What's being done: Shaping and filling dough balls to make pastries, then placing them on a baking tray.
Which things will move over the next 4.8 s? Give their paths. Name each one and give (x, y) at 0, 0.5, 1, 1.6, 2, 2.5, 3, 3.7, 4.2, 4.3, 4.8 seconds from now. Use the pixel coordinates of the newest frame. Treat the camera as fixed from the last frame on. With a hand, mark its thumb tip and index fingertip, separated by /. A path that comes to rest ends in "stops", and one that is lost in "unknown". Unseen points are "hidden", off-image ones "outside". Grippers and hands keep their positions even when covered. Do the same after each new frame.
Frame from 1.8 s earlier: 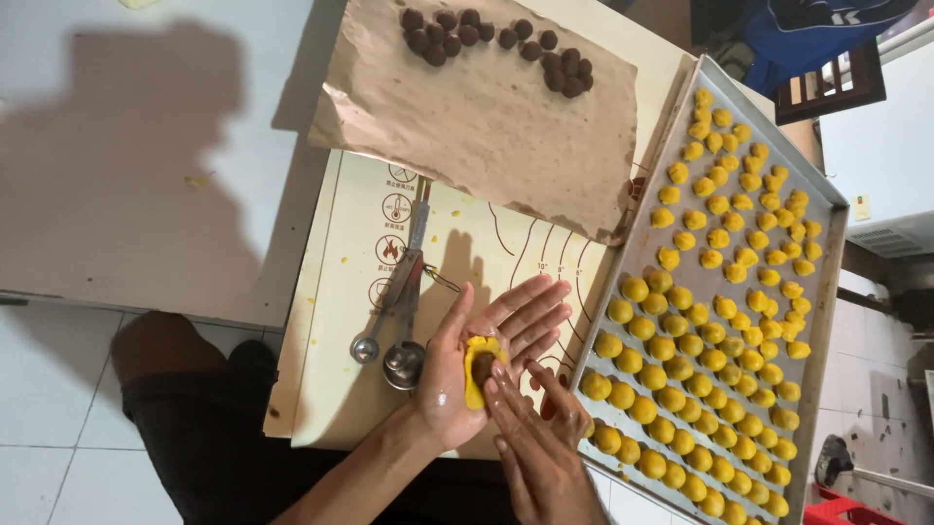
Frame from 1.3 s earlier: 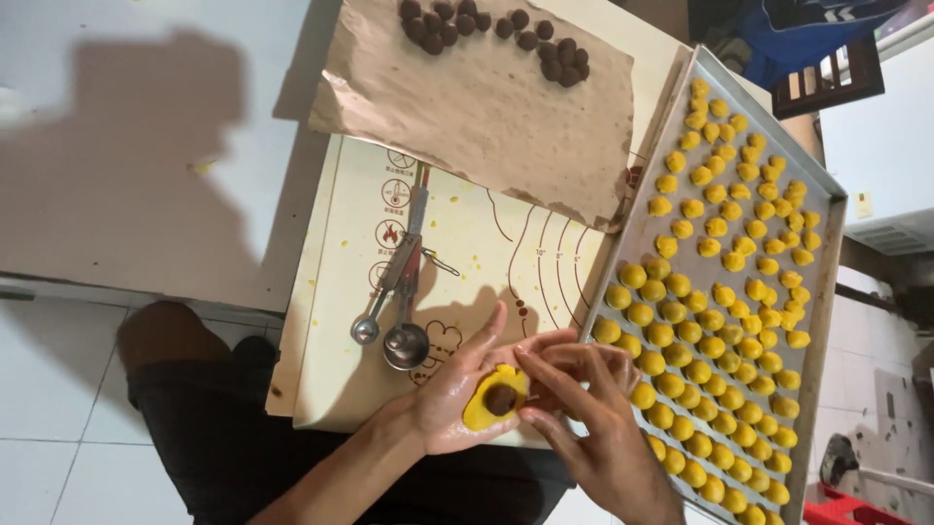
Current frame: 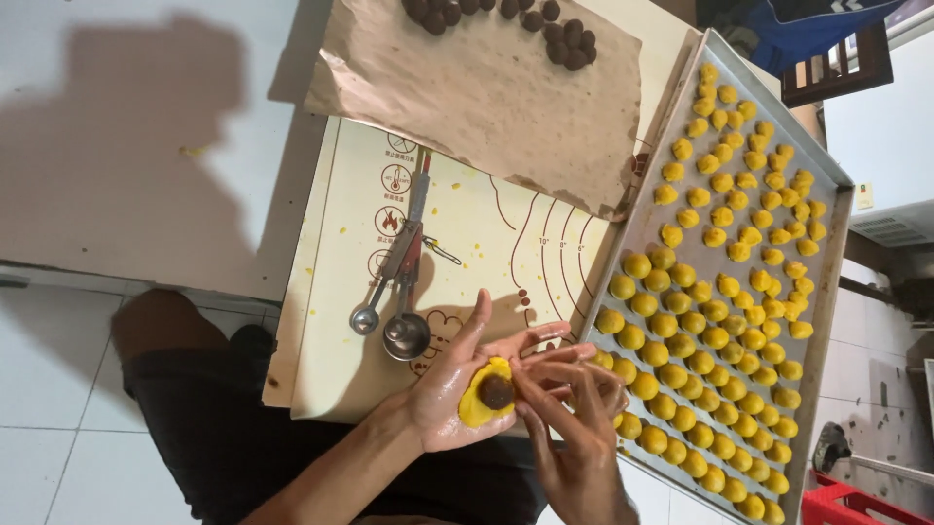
yellow dough piece with brown filling: (490, 392) (488, 391) (491, 388) (491, 393) (496, 403) (490, 400) (486, 388) (478, 382) (477, 376) (490, 372) (512, 383)
left hand: (482, 291)/(577, 328) (477, 290)/(577, 326) (466, 289)/(576, 309) (494, 307)/(574, 312) (509, 327)/(586, 311) (485, 324)/(564, 309) (475, 318)/(556, 312) (425, 316)/(509, 321) (395, 316)/(487, 305) (400, 325)/(486, 293) (511, 400)/(518, 330)
right hand: (516, 403)/(512, 366) (546, 420)/(530, 372) (526, 453)/(515, 396) (536, 440)/(525, 400) (507, 423)/(532, 379) (494, 408)/(508, 366) (487, 404)/(495, 365) (480, 414)/(486, 374) (488, 419)/(492, 370) (484, 415)/(508, 363) (519, 407)/(523, 366)

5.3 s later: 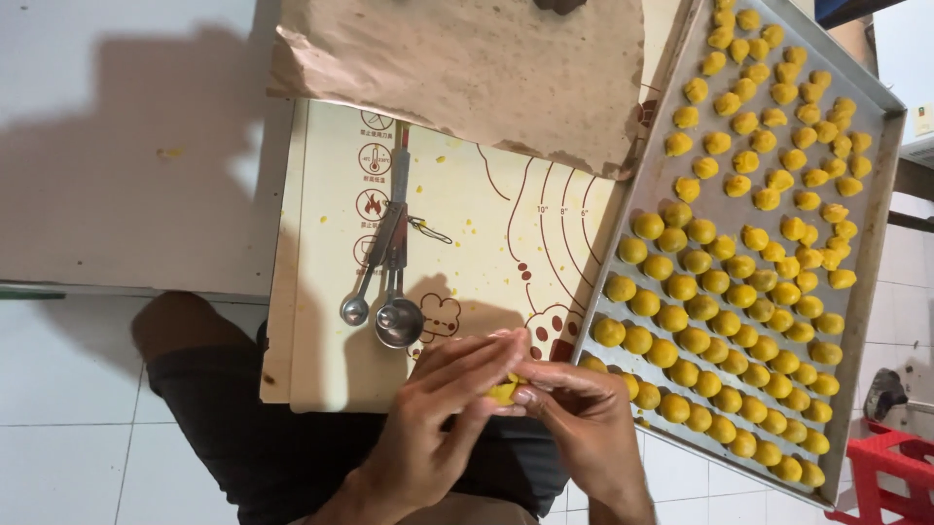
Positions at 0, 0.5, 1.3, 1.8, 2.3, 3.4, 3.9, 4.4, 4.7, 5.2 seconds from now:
yellow dough piece with brown filling: (504, 389) (506, 402) (489, 389) (508, 413) (508, 395) (502, 368) (531, 397) (518, 379) (517, 393) (522, 404)
left hand: (488, 399)/(521, 349) (496, 402)/(518, 377) (479, 389)/(491, 359) (502, 423)/(505, 399) (507, 410)/(513, 364) (498, 368)/(504, 329) (534, 421)/(554, 369) (524, 409)/(545, 389) (529, 417)/(522, 345) (520, 441)/(540, 370)
right hand: (514, 395)/(515, 366) (518, 403)/(514, 386) (491, 401)/(495, 367) (509, 424)/(526, 393) (519, 400)/(517, 372) (501, 387)/(510, 366) (545, 391)/(529, 336) (525, 416)/(534, 362) (536, 419)/(532, 366) (544, 408)/(522, 366)

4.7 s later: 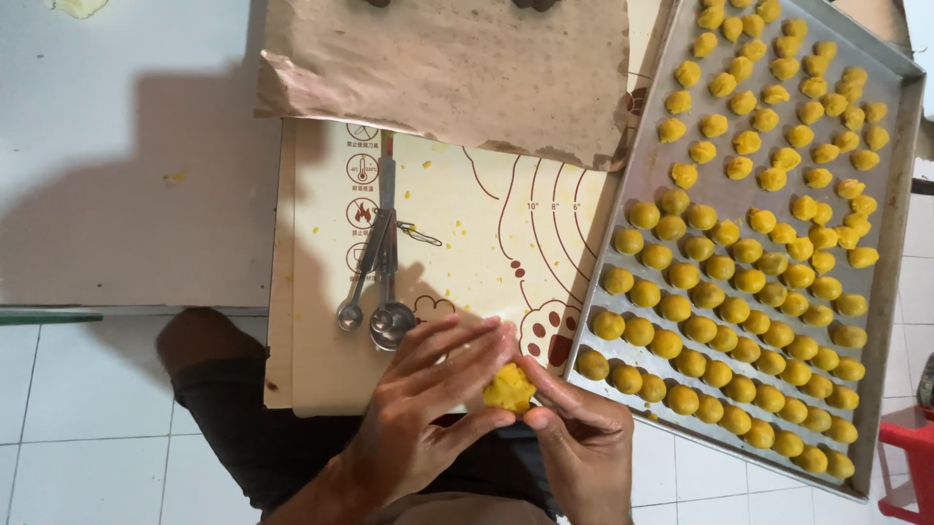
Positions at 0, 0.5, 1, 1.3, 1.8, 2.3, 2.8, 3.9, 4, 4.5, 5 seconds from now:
left hand: (520, 413)/(505, 341) (510, 436)/(525, 365) (508, 414)/(512, 376) (528, 410)/(530, 375) (522, 399)/(525, 364) (512, 401)/(528, 371) (509, 396)/(539, 381) (521, 407)/(532, 363) (518, 402)/(527, 360) (508, 388)/(522, 342) (514, 398)/(536, 378)
right hand: (529, 414)/(526, 363) (532, 403)/(512, 362) (527, 407)/(514, 372) (523, 407)/(515, 357) (517, 399)/(511, 354) (522, 397)/(519, 366) (530, 400)/(526, 360) (532, 392)/(516, 370) (526, 393)/(511, 369) (523, 386)/(513, 363) (525, 400)/(515, 371)

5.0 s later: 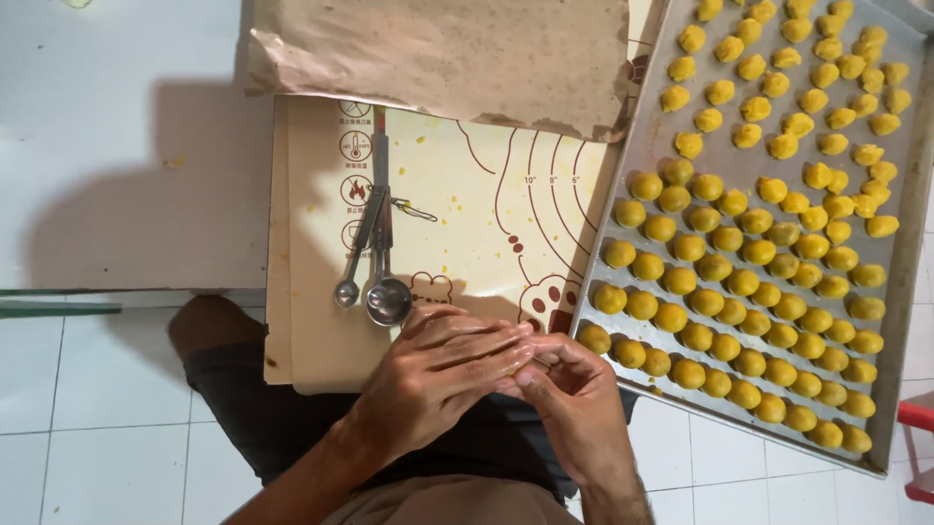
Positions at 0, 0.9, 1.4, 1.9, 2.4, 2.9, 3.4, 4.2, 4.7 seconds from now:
yellow dough piece with brown filling: (511, 362) (487, 366) (490, 383) (492, 381) (489, 369) (482, 382) (506, 357) (511, 344) (535, 347)
left hand: (510, 371)/(530, 349) (455, 314)/(525, 265) (481, 295)/(565, 302) (477, 295)/(558, 287) (468, 286)/(551, 274) (447, 267)/(541, 239) (457, 268)/(540, 221) (463, 255)/(545, 209) (493, 290)/(588, 272)
right hand: (522, 374)/(512, 346) (476, 376)/(484, 346) (500, 414)/(504, 354) (477, 409)/(493, 356) (485, 392)/(490, 360) (487, 431)/(470, 289) (490, 396)/(485, 261) (503, 426)/(488, 272) (527, 395)/(535, 250)

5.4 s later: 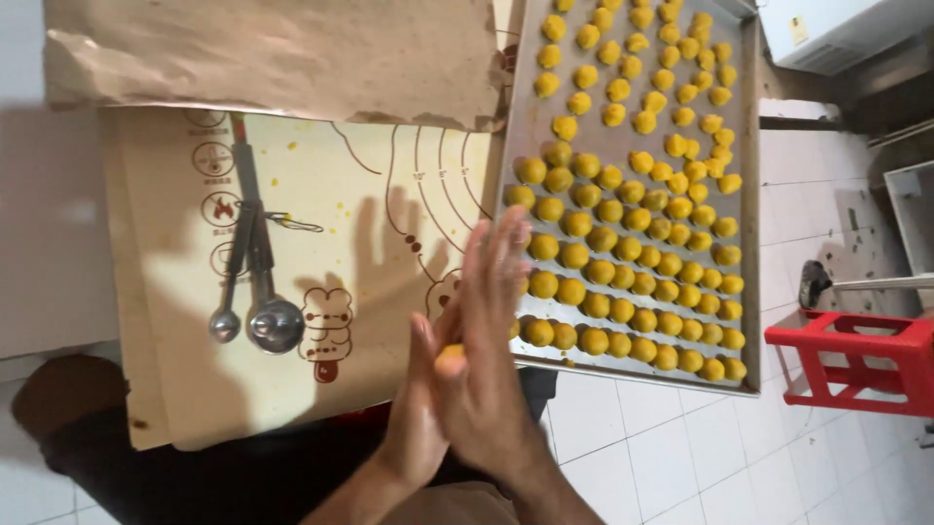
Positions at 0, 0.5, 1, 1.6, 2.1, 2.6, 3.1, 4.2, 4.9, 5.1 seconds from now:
yellow dough piece with brown filling: (452, 354) (458, 379) (463, 403) (444, 355) (420, 318) (406, 311) (445, 308) (466, 331) (463, 326) (457, 316)
left hand: (408, 315)/(482, 271) (472, 297)/(553, 273) (421, 298)/(509, 251) (405, 291)/(487, 252) (351, 228)/(427, 188) (348, 224)/(432, 188) (407, 291)/(438, 242) (456, 340)/(468, 316) (454, 323)/(462, 315) (439, 324)/(454, 300)
right hand: (427, 448)/(407, 299) (526, 397)/(514, 296) (451, 495)/(462, 344) (447, 404)/(446, 257) (418, 355)/(401, 254) (416, 341)/(391, 288) (451, 331)/(455, 276) (471, 338)/(451, 301) (466, 342)/(456, 299) (484, 324)/(460, 286)

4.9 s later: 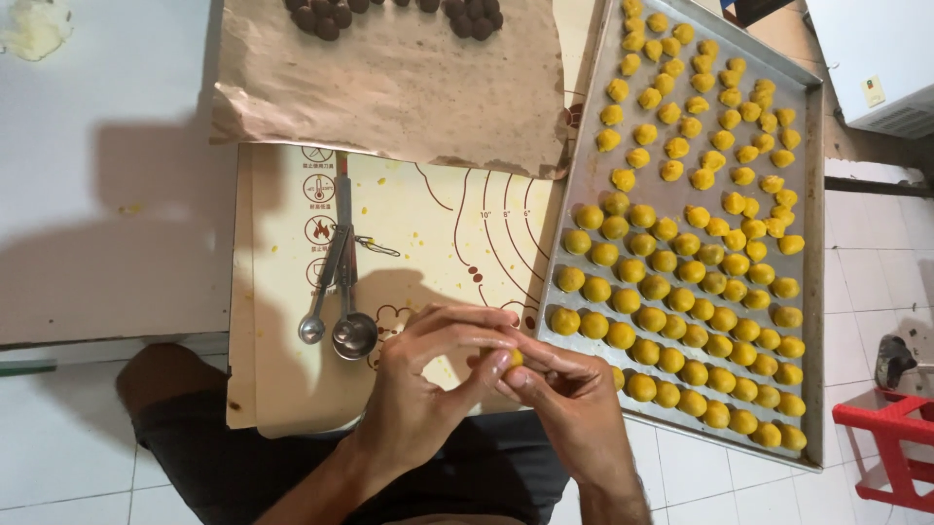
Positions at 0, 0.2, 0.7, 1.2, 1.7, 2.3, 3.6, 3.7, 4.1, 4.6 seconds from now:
yellow dough piece with brown filling: (512, 359) (508, 349) (505, 362) (515, 359) (530, 376) (542, 398) (529, 387) (531, 389) (517, 373) (521, 379)
left hand: (507, 353)/(515, 348) (494, 353)/(509, 333) (511, 379)/(514, 365) (525, 385)/(526, 361) (526, 391)/(530, 353) (522, 391)/(541, 366) (521, 390)/(534, 354) (532, 397)/(539, 356) (505, 384)/(537, 322) (509, 384)/(526, 359)
right hand: (511, 375)/(505, 334) (530, 360)/(510, 323) (524, 374)/(511, 339) (531, 368)/(510, 333) (535, 405)/(541, 342) (548, 417)/(550, 371) (537, 407)/(539, 363) (536, 403)/(537, 363) (524, 389)/(531, 337) (546, 365)/(513, 356)

